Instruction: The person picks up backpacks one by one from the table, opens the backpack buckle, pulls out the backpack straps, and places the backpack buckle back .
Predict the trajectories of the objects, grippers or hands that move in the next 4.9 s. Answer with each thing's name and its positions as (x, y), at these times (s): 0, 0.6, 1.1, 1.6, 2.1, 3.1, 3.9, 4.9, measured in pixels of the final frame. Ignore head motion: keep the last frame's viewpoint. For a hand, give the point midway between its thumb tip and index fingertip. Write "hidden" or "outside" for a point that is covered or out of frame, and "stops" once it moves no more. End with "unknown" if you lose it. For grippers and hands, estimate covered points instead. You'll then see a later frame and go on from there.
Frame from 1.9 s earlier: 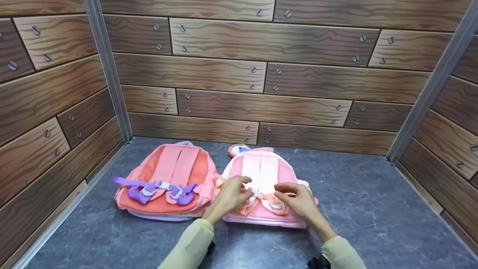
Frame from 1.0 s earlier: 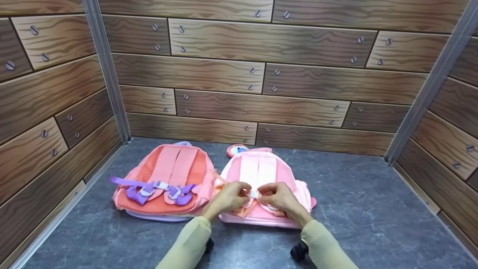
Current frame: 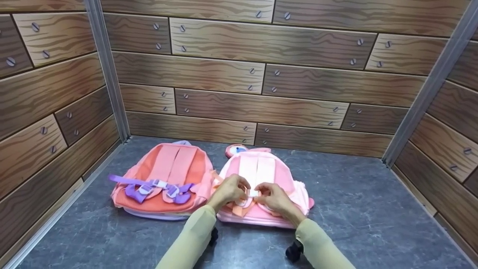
right hand: (261, 197) (262, 197) (263, 197) (262, 197) (263, 196) (269, 192) (267, 194) (261, 193)

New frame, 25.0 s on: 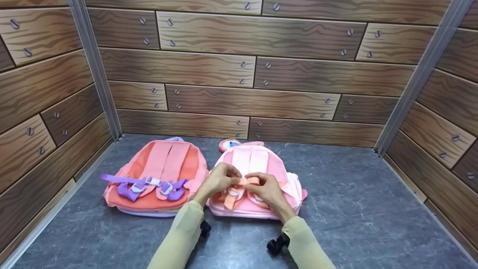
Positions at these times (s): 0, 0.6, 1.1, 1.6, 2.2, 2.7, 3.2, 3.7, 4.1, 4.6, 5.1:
right hand: (251, 183) (252, 183) (252, 183) (252, 183) (254, 179) (255, 178) (256, 177) (261, 173) (266, 169) (274, 169) (285, 170)

